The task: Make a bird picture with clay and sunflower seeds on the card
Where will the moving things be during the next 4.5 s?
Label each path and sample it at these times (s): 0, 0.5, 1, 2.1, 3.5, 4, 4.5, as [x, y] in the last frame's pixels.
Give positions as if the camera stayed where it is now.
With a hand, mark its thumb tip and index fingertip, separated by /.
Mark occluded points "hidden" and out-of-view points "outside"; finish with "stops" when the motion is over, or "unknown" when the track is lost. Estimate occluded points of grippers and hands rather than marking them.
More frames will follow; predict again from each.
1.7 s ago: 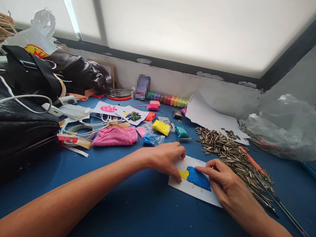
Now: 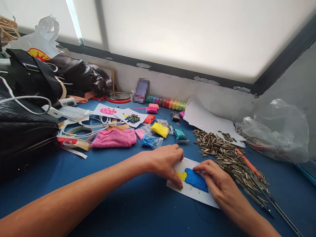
right hand: [202, 171]/[193, 172] [204, 173]/[191, 172] [204, 173]/[192, 172] [218, 187]/[193, 173] [219, 186]/[196, 174] [220, 187]/[198, 177] [220, 187]/[200, 177]

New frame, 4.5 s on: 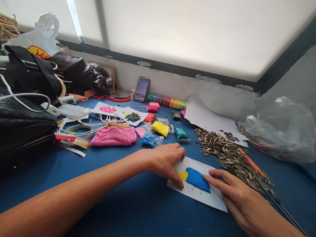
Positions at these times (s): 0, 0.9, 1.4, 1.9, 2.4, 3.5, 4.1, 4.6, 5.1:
small bit of blue clay: hidden hidden hidden [197, 160] [205, 171] [210, 181] [206, 173] [205, 175] [203, 175]
left hand: [181, 188]/[182, 162] [182, 188]/[182, 162] [190, 162]/[188, 156] [210, 153]/[201, 162] [221, 169]/[204, 169] [218, 181]/[206, 183] [185, 159]/[189, 160] [187, 188]/[188, 164] [186, 194]/[184, 165]
right hand: [223, 187]/[202, 177] [221, 182]/[197, 171] [219, 173]/[232, 189] [230, 169]/[234, 180] [216, 178]/[215, 173] [212, 185]/[212, 190] [211, 176]/[204, 176] [211, 177]/[202, 178] [211, 180]/[200, 179]

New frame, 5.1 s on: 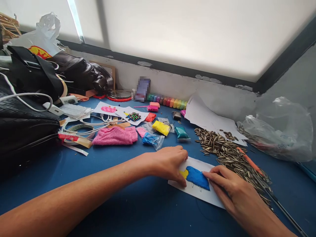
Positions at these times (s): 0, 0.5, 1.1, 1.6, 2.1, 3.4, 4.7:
right hand: [211, 178]/[200, 177] [211, 179]/[200, 176] [213, 179]/[203, 178] [211, 178]/[200, 176] [211, 176]/[201, 175] [210, 173]/[203, 175] [215, 184]/[200, 177]

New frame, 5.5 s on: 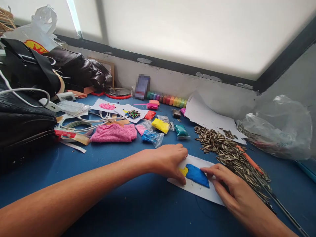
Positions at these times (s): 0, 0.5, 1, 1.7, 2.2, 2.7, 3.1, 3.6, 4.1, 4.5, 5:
left hand: [185, 184]/[184, 162] [184, 185]/[184, 162] [184, 185]/[184, 161] [184, 186]/[184, 162] [184, 186]/[184, 162] [184, 185]/[185, 161] [183, 185]/[184, 161] [184, 185]/[184, 161] [179, 175]/[185, 160] stops
right hand: [211, 175]/[199, 172] [210, 174]/[200, 171] [212, 174]/[200, 169] [218, 185]/[199, 173] [221, 189]/[203, 175] [224, 190]/[204, 176] [221, 178]/[205, 169] [216, 178]/[200, 171] [215, 180]/[196, 169] [216, 182]/[195, 169] [198, 183]/[189, 168]

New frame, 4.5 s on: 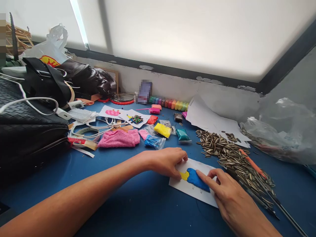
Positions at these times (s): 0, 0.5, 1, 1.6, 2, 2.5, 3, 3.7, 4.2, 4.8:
right hand: [216, 186]/[195, 173] [198, 187]/[190, 172] [197, 182]/[189, 168] [216, 179]/[200, 172] [214, 179]/[201, 173] [218, 185]/[201, 174] [220, 186]/[202, 175] [227, 198]/[207, 179] [226, 193]/[204, 177] [228, 205]/[204, 184]

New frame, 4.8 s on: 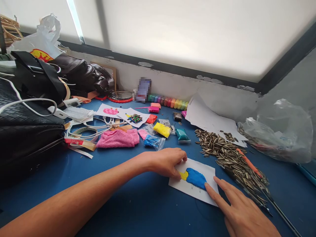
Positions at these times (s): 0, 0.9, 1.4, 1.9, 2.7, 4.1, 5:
left hand: [180, 180]/[186, 164] [180, 180]/[186, 163] [180, 182]/[186, 163] [181, 183]/[186, 164] [182, 154]/[188, 153] [207, 173]/[198, 178] [186, 159]/[185, 162]
right hand: [226, 205]/[203, 184] [223, 191]/[196, 175] [222, 193]/[197, 179] [218, 199]/[195, 183] [218, 175]/[212, 176] [203, 173]/[203, 179] [201, 171]/[200, 174]

